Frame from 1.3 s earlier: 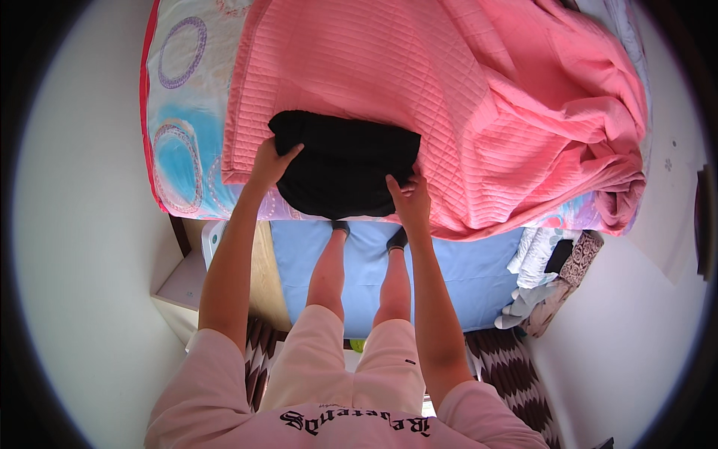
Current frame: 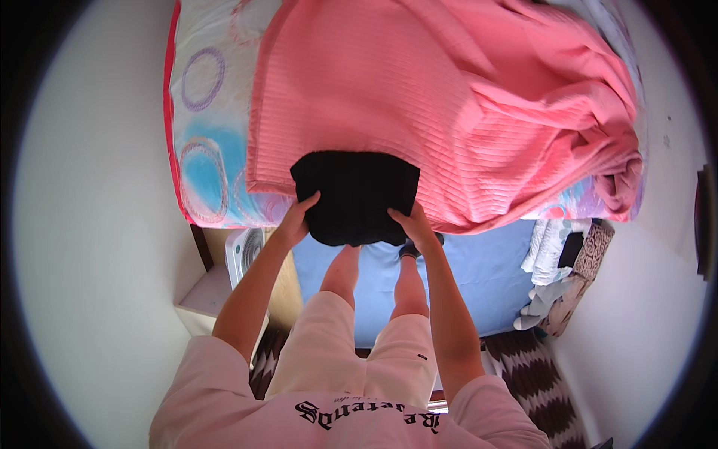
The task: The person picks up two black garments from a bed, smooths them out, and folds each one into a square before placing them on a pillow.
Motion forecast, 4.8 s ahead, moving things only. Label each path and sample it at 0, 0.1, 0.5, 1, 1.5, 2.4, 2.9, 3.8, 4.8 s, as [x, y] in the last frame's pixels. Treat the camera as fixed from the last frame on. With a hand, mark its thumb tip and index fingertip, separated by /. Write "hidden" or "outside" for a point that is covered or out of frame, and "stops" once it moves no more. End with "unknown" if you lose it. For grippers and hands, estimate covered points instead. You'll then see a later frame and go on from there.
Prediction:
folded black garment: [355, 196] [366, 204] [455, 271] [508, 303] [542, 288] [569, 253] stops
left hand: [318, 192]/[322, 185] [327, 199]/[331, 191] [436, 257]/[433, 245] [516, 288]/[507, 277] [552, 272]/[543, 263] [578, 239]/[572, 232] [581, 241]/[590, 232] [565, 251]/[576, 247] [548, 268]/[542, 260]
right hand: [387, 212]/[391, 197] [398, 221]/[402, 205] [467, 291]/[469, 279] [499, 319]/[497, 314] [531, 308]/[529, 304] [560, 269]/[557, 269] [561, 275]/[562, 279] [562, 260]/[571, 261] [565, 280]/[563, 277]

